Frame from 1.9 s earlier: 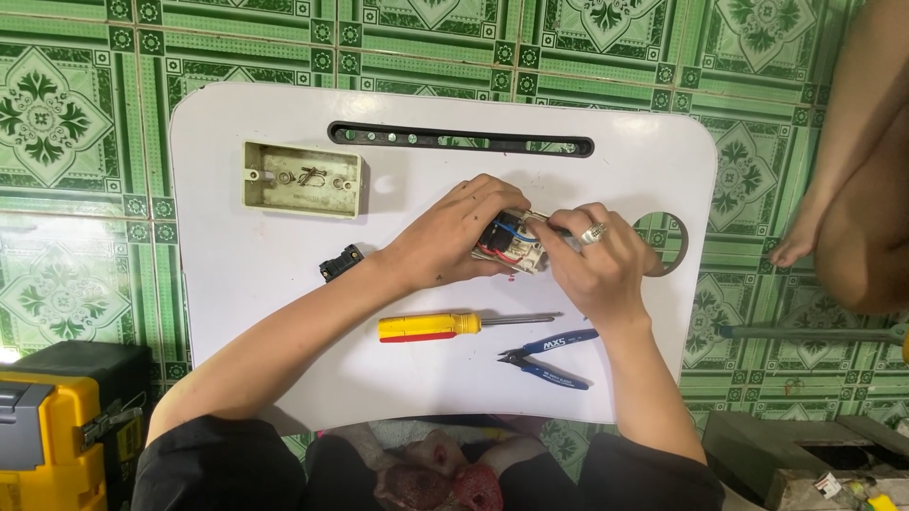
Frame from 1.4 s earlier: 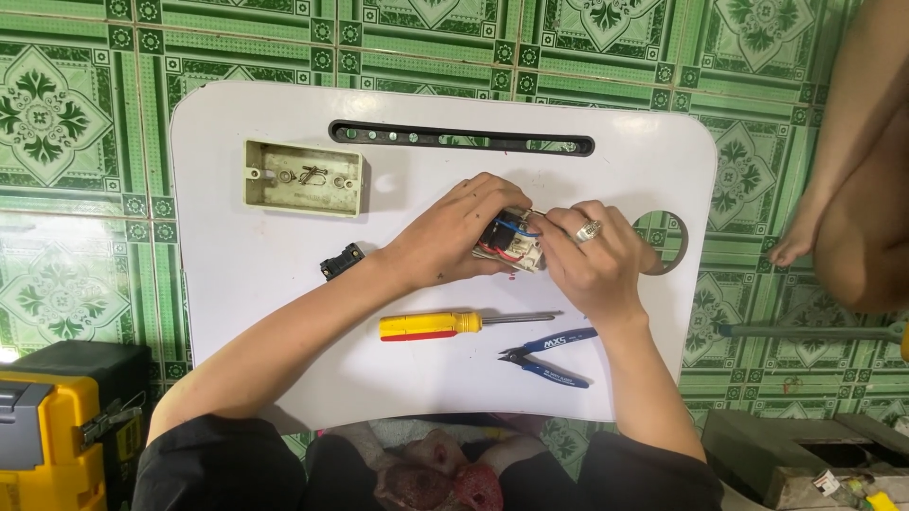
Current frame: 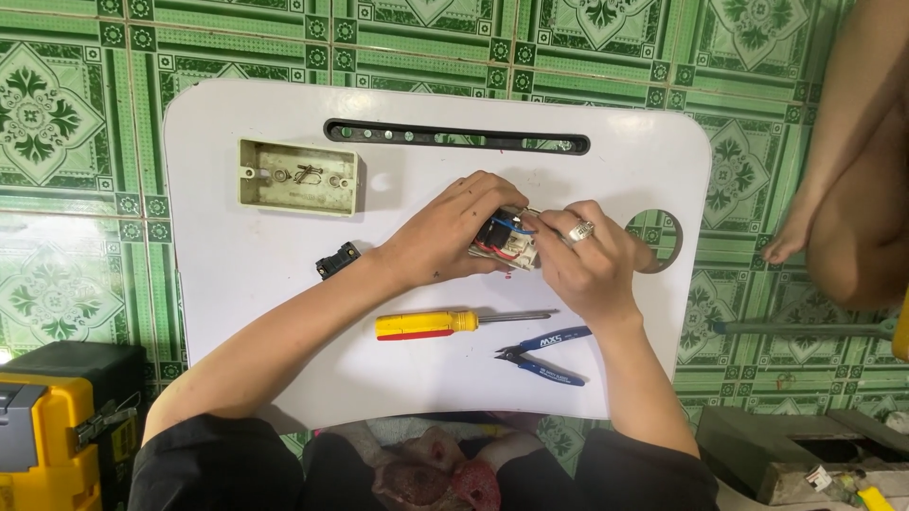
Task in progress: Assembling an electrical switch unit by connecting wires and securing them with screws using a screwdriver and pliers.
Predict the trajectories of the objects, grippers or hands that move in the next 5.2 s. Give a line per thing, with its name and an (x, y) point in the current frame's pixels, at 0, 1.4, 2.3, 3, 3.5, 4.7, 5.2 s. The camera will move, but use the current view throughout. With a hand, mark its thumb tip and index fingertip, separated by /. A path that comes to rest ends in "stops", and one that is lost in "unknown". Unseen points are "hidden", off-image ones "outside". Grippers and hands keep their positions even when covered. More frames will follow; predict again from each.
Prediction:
white switch unit with red and blue wires: (504, 240) (514, 240) (505, 239) (506, 233) (502, 235) (493, 242) (484, 248)
small green-handled screwdriver: (554, 226) (645, 210) (622, 188) (543, 200) (542, 203) (582, 209) (571, 211)
left hand: (506, 269)/(522, 203) (509, 273)/(526, 212) (501, 279)/(507, 220) (502, 273)/(500, 215) (500, 276)/(500, 215) (497, 226)/(505, 210) (488, 231)/(486, 222)
right hand: (533, 213)/(532, 226) (643, 203)/(617, 192) (562, 193)/(576, 185) (514, 207)/(527, 200) (515, 210)/(523, 201) (555, 216)/(558, 198) (538, 226)/(546, 202)

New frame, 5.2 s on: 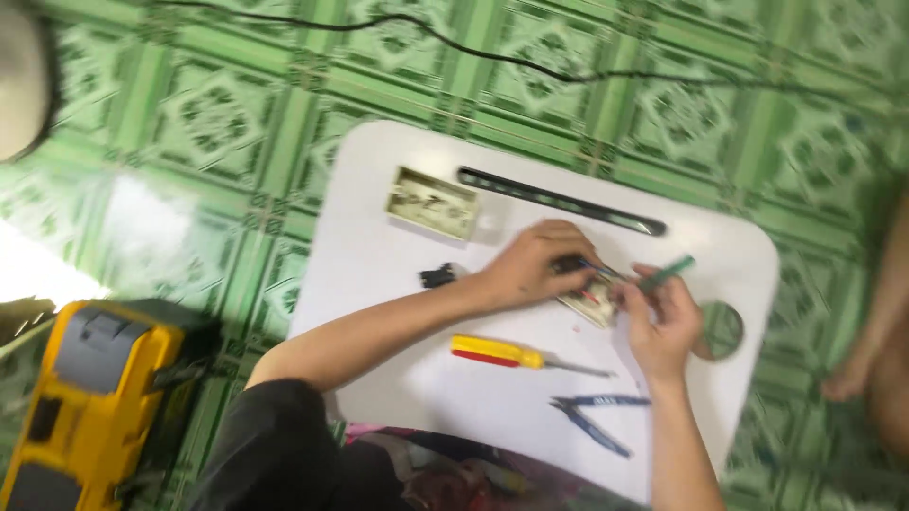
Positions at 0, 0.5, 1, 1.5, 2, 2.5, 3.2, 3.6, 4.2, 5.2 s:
white switch unit with red and blue wires: (587, 288) (578, 300) (583, 306) (595, 294) (602, 281) (605, 286) (589, 286) (588, 289) (589, 292) (589, 297)
small green-handled screwdriver: (655, 280) (656, 282) (653, 281) (709, 297) (712, 309) (676, 306) (644, 309) (644, 317) (643, 310) (638, 309)
left hand: (593, 275)/(591, 268) (575, 290)/(583, 279) (582, 317)/(574, 288) (591, 319)/(598, 274) (599, 310)/(604, 259) (596, 314)/(603, 264) (583, 267)/(597, 249) (587, 269)/(601, 254) (588, 271)/(602, 256) (589, 273)/(605, 263)
right hand: (624, 287)/(634, 269) (629, 293)/(640, 273) (628, 294)/(660, 269) (696, 290)/(721, 268) (717, 313)/(712, 283) (681, 306)/(673, 297) (647, 304)/(645, 301) (632, 315)/(655, 316) (641, 306)/(651, 312) (632, 305)/(638, 294)

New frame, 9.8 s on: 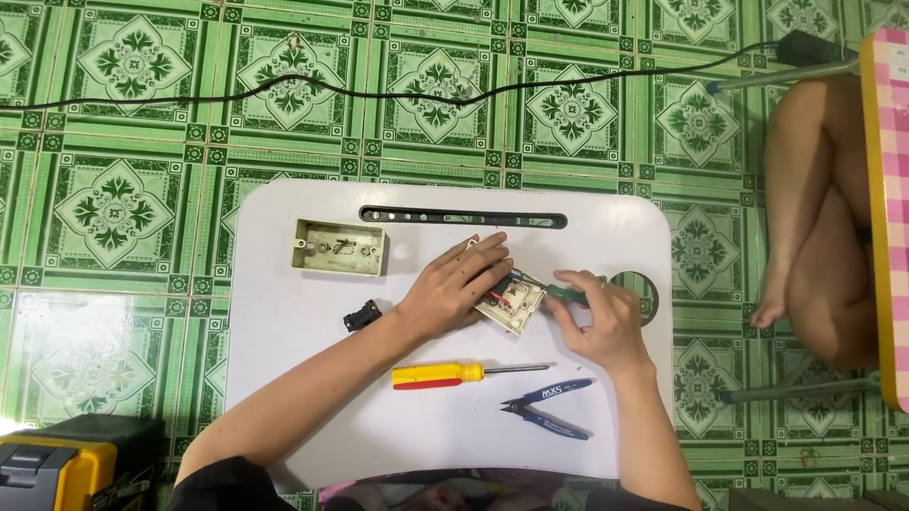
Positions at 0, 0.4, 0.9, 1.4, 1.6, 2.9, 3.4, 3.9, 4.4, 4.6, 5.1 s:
white switch unit with red and blue wires: (508, 298) (508, 299) (509, 304) (506, 304) (506, 304) (502, 300) (497, 290) (505, 288) (482, 286) (469, 285) (468, 276)
small green-handled screwdriver: (557, 292) (555, 295) (556, 301) (555, 301) (553, 301) (571, 314) (540, 323) stops
black smartphone: hidden hidden hidden hidden hidden outside outside outside (795, 336) (549, 107) (411, 66)
left hand: (489, 274)/(514, 265) (492, 277)/(514, 267) (501, 281)/(515, 271) (504, 285)/(514, 271) (504, 288)/(513, 270) (496, 291)/(503, 272) (488, 296)/(504, 266) (495, 298)/(509, 264) (465, 285)/(479, 248) (459, 275)/(465, 255) (461, 271)/(462, 257)
right hand: (549, 296)/(555, 276) (551, 295)/(551, 284) (550, 298)/(548, 287) (545, 301)/(551, 284) (549, 297)/(552, 287) (573, 308)/(579, 314) (678, 384)/(696, 379) outside (749, 372)/(817, 345) (567, 165)/(596, 102) (410, 100)/(447, 79)

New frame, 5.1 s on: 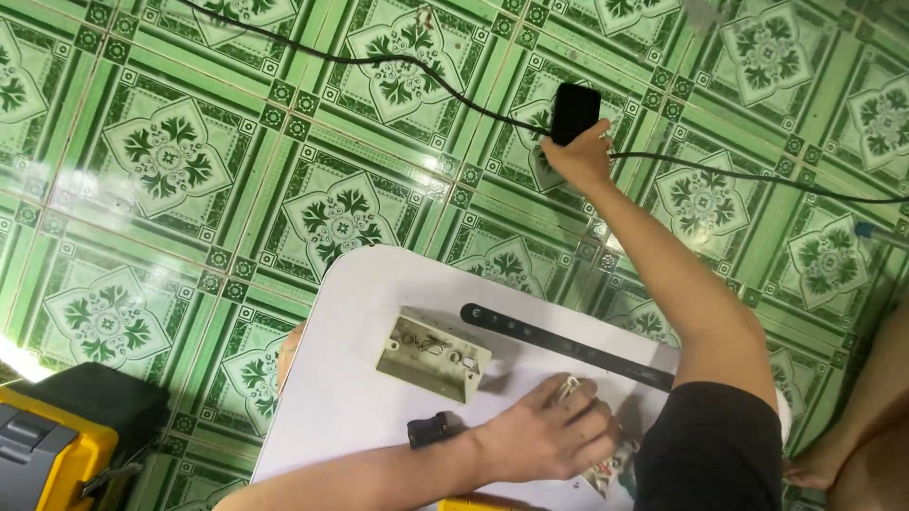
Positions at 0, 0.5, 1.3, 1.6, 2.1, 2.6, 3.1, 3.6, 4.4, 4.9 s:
white switch unit with red and blue wires: (602, 451) (598, 449) (609, 460) (611, 493) outside outside outside outside (611, 507) (601, 485)
small green-handled screwdriver: (626, 481) (626, 481) (639, 474) (689, 483) outside outside (662, 509) (642, 491) (636, 471) (668, 468)
left hand: (591, 435)/(601, 425) (592, 430)/(603, 420) (576, 427)/(626, 425) (599, 457)/(625, 457) outside/(635, 490) outside/(638, 494) (628, 509)/(633, 489) (621, 503)/(627, 479) (618, 486)/(622, 469) outside/(607, 454)
right hand: (546, 139)/(595, 128) (573, 91)/(617, 44) (642, 507)/(645, 487) (693, 506)/(689, 500) outside outside outside outside outside/(649, 500) (685, 493)/(677, 487)

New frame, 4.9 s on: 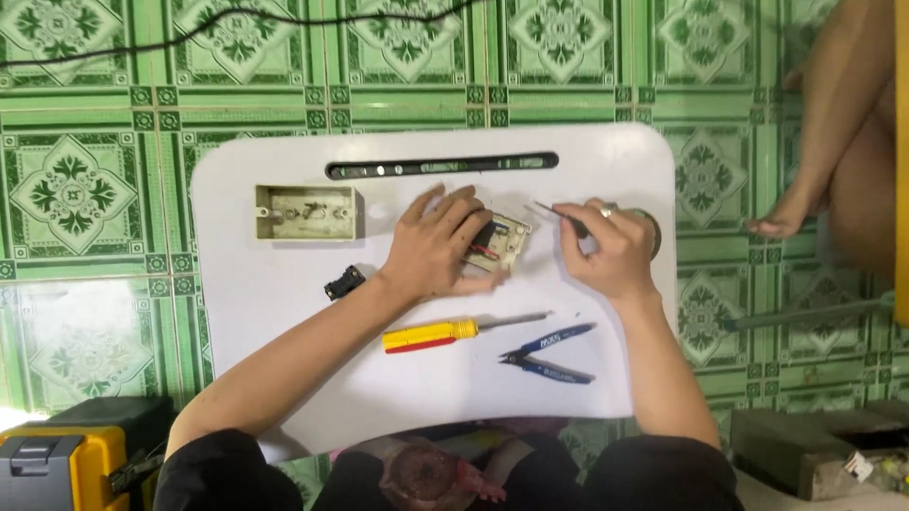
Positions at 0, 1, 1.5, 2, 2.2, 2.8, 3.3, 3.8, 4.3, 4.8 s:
white switch unit with red and blue wires: (493, 241) (484, 235) (491, 236) (496, 218) (501, 233) (500, 236) (496, 238) (496, 244) stops
small green-handled screwdriver: (568, 220) (545, 251) (555, 230) (564, 237) (569, 247) (564, 245) (561, 248) (564, 248) (561, 247) (550, 248)
left hand: (507, 271)/(490, 216) (478, 228)/(483, 207) (476, 235)/(474, 206) (480, 234)/(492, 190) (488, 250)/(498, 214) (493, 251)/(500, 234) stops
right hand: (564, 216)/(555, 214) (538, 242)/(541, 251) (551, 228)/(541, 237) (557, 231)/(555, 229) (552, 236)/(545, 241) (545, 236)/(537, 239) (547, 233)/(533, 243) (544, 235)/(534, 245) (542, 237)/(533, 245) (536, 238)/(521, 240)

